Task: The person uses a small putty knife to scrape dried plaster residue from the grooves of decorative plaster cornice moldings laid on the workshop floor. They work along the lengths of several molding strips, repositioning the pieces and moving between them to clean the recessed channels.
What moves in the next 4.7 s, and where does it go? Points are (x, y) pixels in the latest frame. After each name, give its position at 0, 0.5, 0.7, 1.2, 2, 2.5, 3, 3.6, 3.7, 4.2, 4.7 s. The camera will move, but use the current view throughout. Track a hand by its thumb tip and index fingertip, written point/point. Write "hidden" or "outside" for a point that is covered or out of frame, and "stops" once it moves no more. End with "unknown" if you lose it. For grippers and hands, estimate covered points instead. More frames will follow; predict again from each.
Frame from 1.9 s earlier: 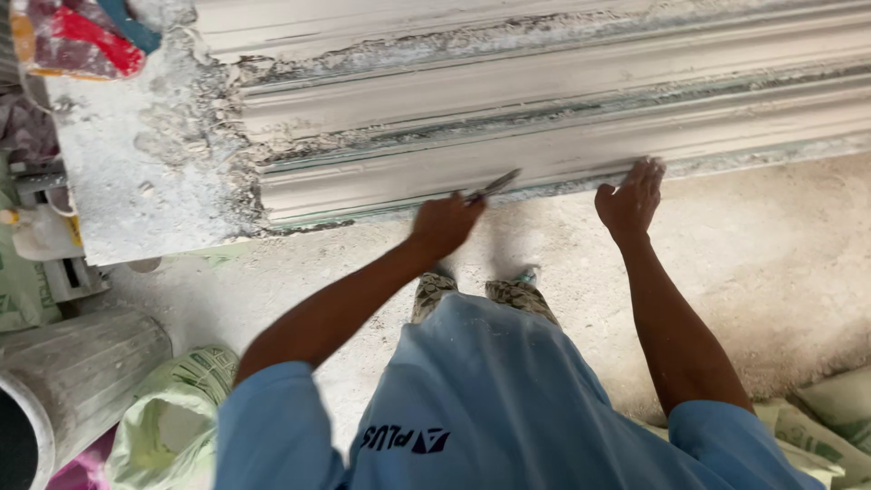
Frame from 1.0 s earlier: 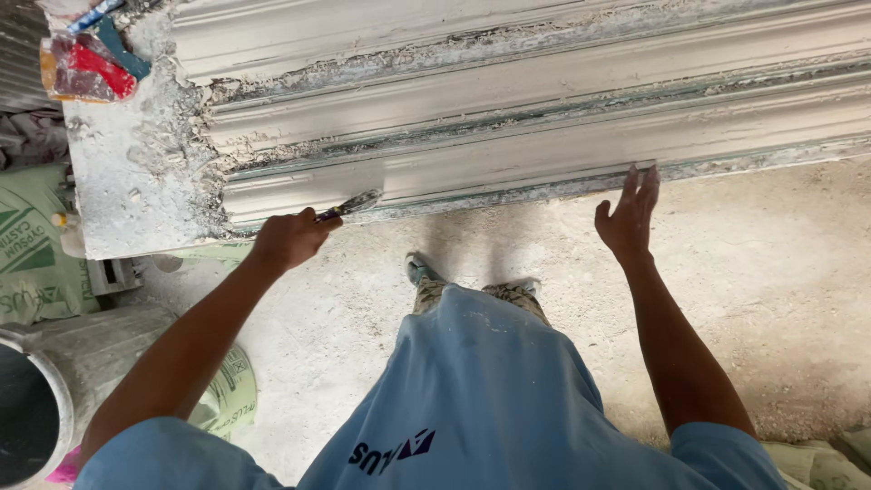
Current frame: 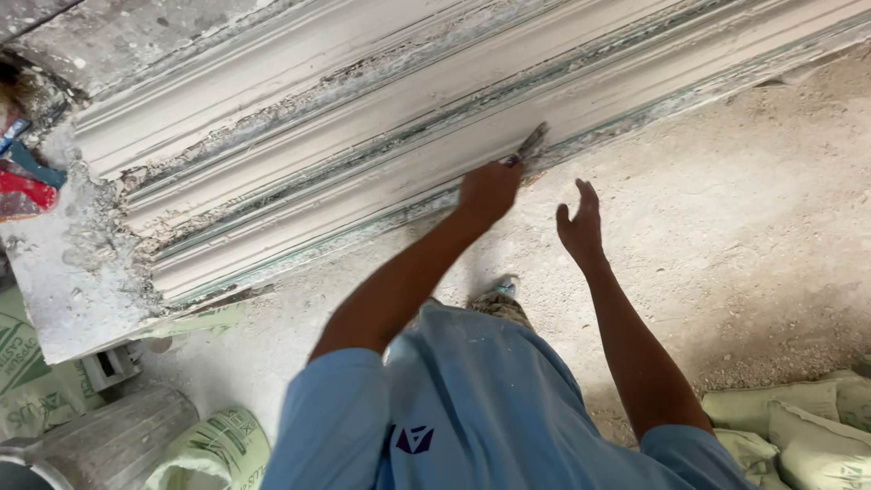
small putty knife with purple handle: (521, 151) (516, 154) (595, 129) (653, 107) (729, 73) (573, 140) (682, 102) (727, 72) (727, 72) (729, 72) (750, 69)
left hand: (506, 178)/(512, 173) (505, 184)/(512, 171) (587, 152)/(588, 147) (654, 121)/(637, 130) (716, 97)/(716, 92) (573, 159)/(576, 148) (668, 138)/(685, 111) (714, 100)/(719, 87) (719, 93)/(723, 82) (721, 94)/(720, 85) (751, 89)/(745, 84)
right hand: (557, 195)/(580, 161) (605, 217)/(620, 196) (603, 191)/(617, 168) (670, 104)/(702, 78) (841, 57)/(859, 25) (829, 43)/outside outside outside outside outside outside

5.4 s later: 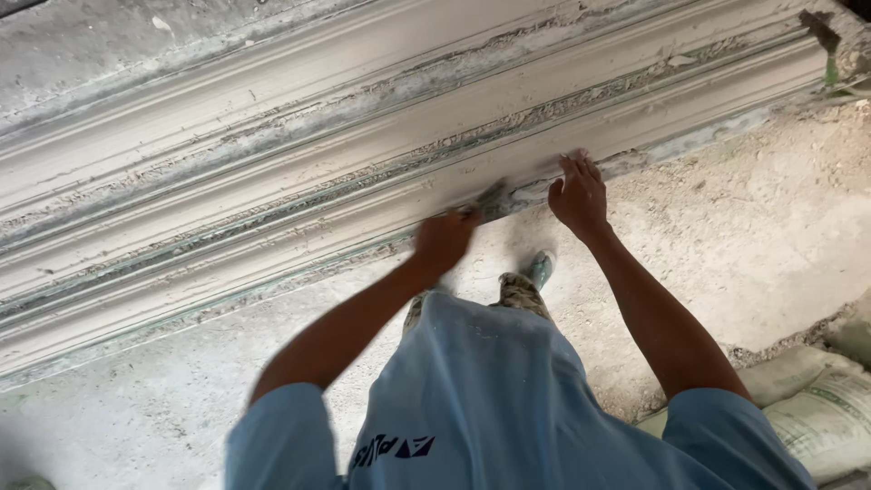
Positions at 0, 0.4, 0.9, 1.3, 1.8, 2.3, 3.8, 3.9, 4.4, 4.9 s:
small putty knife with purple handle: (478, 201) (458, 210) (502, 198) (534, 193) (549, 187) (580, 169) (619, 154) (601, 159) (609, 155) (682, 128)
left hand: (473, 224)/(476, 214) (445, 235)/(452, 224) (488, 226)/(499, 210) (513, 217)/(518, 208) (542, 213)/(551, 197) (562, 197)/(571, 182) (592, 181)/(598, 169) (592, 182)/(597, 171) (611, 175)/(614, 163) (666, 154)/(678, 138)
right hand: (553, 172)/(556, 145) (645, 164)/(658, 131) (678, 124)/(713, 85) (691, 130)/(720, 90) (706, 132)/(714, 96) (710, 135)/(724, 92) (736, 100)/(753, 84) stops

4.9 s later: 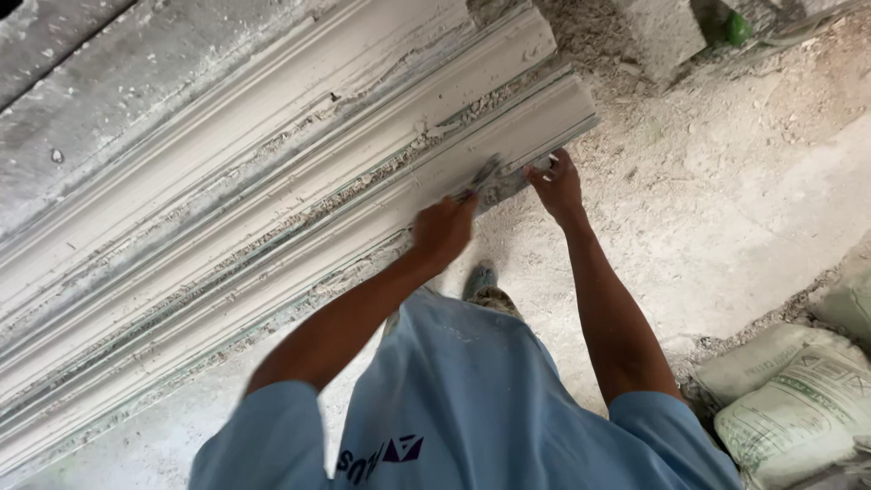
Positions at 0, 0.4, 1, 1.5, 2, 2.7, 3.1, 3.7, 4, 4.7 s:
small putty knife with purple handle: (475, 184) (523, 160) (418, 187) (232, 340) (191, 461) (58, 483) outside outside outside outside
left hand: (462, 214)/(477, 192) (531, 174)/(526, 178) (417, 209)/(401, 175) (249, 355)/(230, 348) (199, 467)/(198, 463) outside/(73, 487) outside outside outside outside
right hand: (513, 155)/(537, 131) (517, 154)/(542, 124) (514, 155)/(535, 126) (378, 222)/(401, 221) (201, 405)/(202, 394) (77, 485)/(69, 466) outside outside outside outside

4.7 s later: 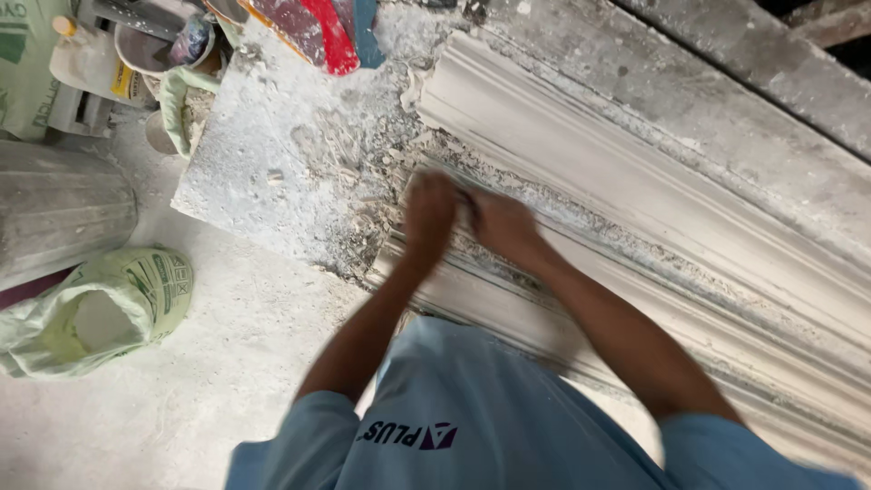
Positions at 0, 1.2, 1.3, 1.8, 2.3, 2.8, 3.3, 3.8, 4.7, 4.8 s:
small putty knife with purple handle: (461, 199) (425, 175) (431, 175) (459, 178) (486, 210) (517, 230) (560, 251) (571, 248) (592, 252) (599, 258)
left hand: (447, 201)/(448, 178) (438, 203)/(427, 181) (440, 205)/(426, 172) (445, 181)/(468, 168) (457, 214)/(483, 206) (479, 230)/(507, 228) (536, 252)/(556, 248) (552, 257)/(552, 247) (571, 257)/(587, 251) (587, 266)/(605, 263)
right hand: (472, 214)/(466, 193) (425, 200)/(411, 182) (461, 211)/(433, 188) (651, 330)/(682, 322) (636, 339)/(668, 337) (641, 342)/(666, 338) (655, 343)/(686, 340) (650, 345)/(684, 342) (643, 343)/(674, 342) (642, 345)/(673, 343)

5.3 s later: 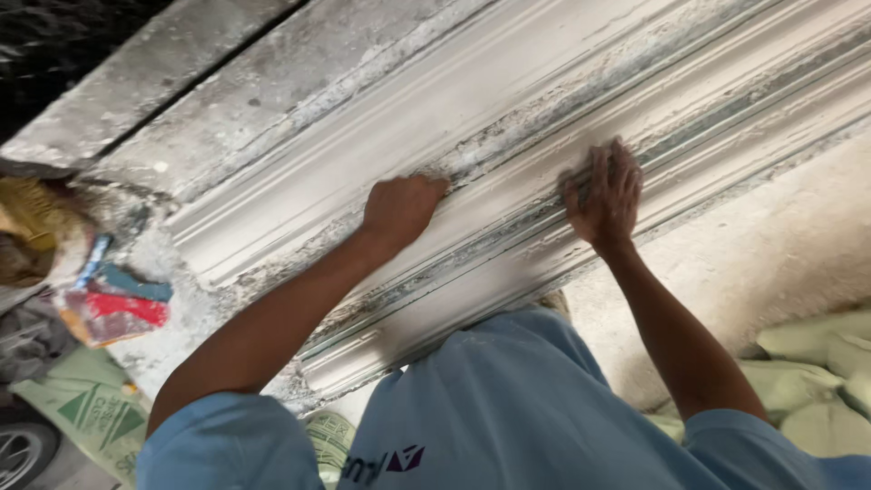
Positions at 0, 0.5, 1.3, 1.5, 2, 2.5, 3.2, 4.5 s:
small putty knife with purple handle: (448, 185) (427, 200) (493, 162) (451, 185) (479, 157) (659, 59) (716, 1) (582, 92)
left hand: (427, 197)/(435, 191) (393, 238)/(415, 205) (457, 199)/(468, 172) (445, 203)/(457, 176) (474, 183)/(465, 166) (649, 77)/(651, 61) (682, 39)/(698, 4) (544, 141)/(571, 97)
right hand: (573, 182)/(598, 146) (559, 181)/(577, 146) (650, 128)/(680, 87) (653, 127)/(687, 83) (656, 126)/(685, 86) (657, 128)/(683, 89) (645, 138)/(670, 93) (807, 38)/outside

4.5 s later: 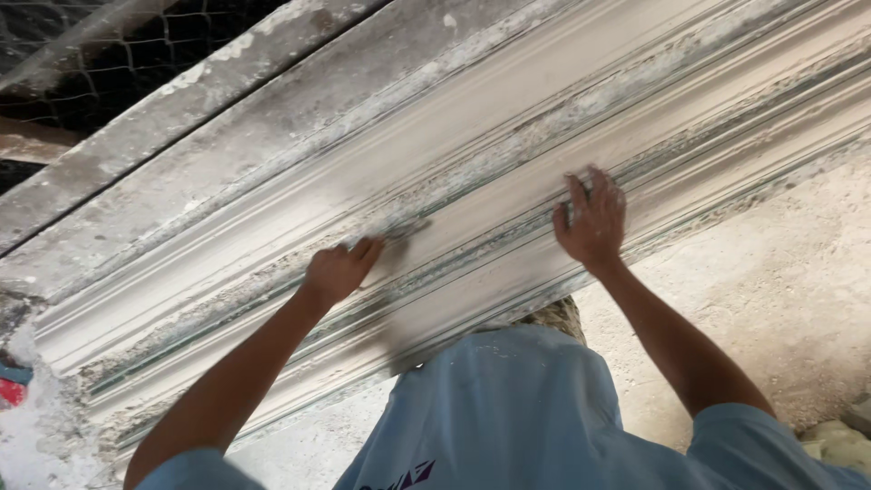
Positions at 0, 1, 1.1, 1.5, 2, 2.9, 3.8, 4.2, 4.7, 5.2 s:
small putty knife with purple handle: (392, 234) (559, 134) (584, 124) (430, 201) (537, 158) (518, 154) (661, 78) (671, 89) (807, 31) (797, 29)
left hand: (359, 272)/(379, 238) (543, 158)/(534, 144) (566, 148)/(562, 140) (429, 212)/(422, 204) (518, 181)/(526, 158) (511, 162)/(500, 161) (660, 94)/(648, 80) (645, 115)/(665, 87) (770, 60)/(793, 32) (772, 48)/(800, 20)
right hand: (561, 204)/(570, 173) (702, 130)/(708, 102) (706, 132)/(712, 100) (703, 124)/(713, 95) (709, 129)/(717, 97) (699, 131)/(710, 100) outside outside outside (854, 44)/outside

